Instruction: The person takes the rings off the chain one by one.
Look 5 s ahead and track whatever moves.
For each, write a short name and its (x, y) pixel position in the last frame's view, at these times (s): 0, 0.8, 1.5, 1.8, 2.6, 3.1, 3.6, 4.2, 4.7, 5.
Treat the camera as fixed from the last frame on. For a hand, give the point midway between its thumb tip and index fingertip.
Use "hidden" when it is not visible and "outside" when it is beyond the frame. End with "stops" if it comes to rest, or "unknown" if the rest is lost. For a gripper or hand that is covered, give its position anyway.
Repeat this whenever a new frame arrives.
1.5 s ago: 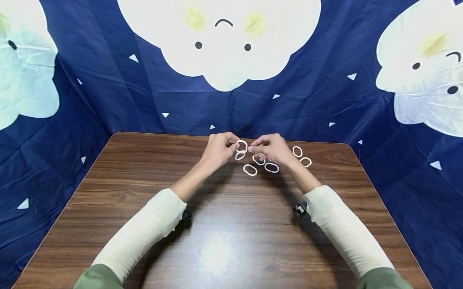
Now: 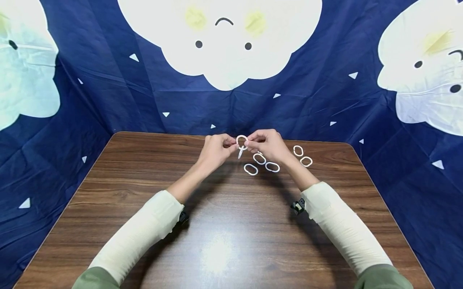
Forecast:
white plastic oval ring: (242, 142) (242, 142) (242, 142) (244, 142) (249, 147) (248, 147) (251, 147) (248, 153) (245, 157) (245, 158)
white plastic oval ring: (241, 153) (241, 152) (241, 152) (241, 153) (239, 147) (238, 147) (234, 147) (231, 154) (230, 158) (231, 158)
left hand: (231, 144) (238, 152) (234, 152) (233, 151) (230, 144) (230, 143) (225, 143) (223, 152) (221, 157) (221, 158)
right hand: (240, 144) (239, 143) (239, 143) (240, 144) (246, 145) (245, 146) (249, 146) (245, 152) (242, 157) (243, 158)

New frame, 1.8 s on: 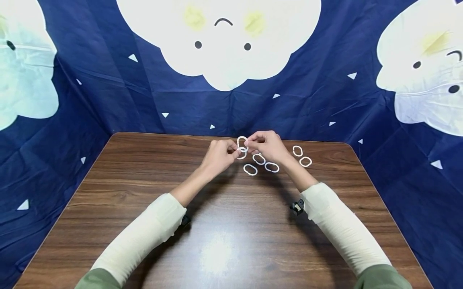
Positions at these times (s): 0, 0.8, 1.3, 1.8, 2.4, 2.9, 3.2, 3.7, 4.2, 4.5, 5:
white plastic oval ring: (243, 143) (248, 147) (248, 147) (250, 148) (247, 153) (244, 157) stops
white plastic oval ring: (241, 153) (238, 148) (238, 147) (234, 148) (231, 154) (229, 158) stops
left hand: (233, 151) (230, 144) (230, 143) (224, 143) (222, 152) (221, 158) (220, 159) (221, 159) (217, 158) (215, 157) (212, 155)
right hand: (239, 144) (246, 146) (245, 147) (248, 146) (244, 152) (242, 157) (243, 158) (244, 158) (250, 157) (254, 158) (262, 160)

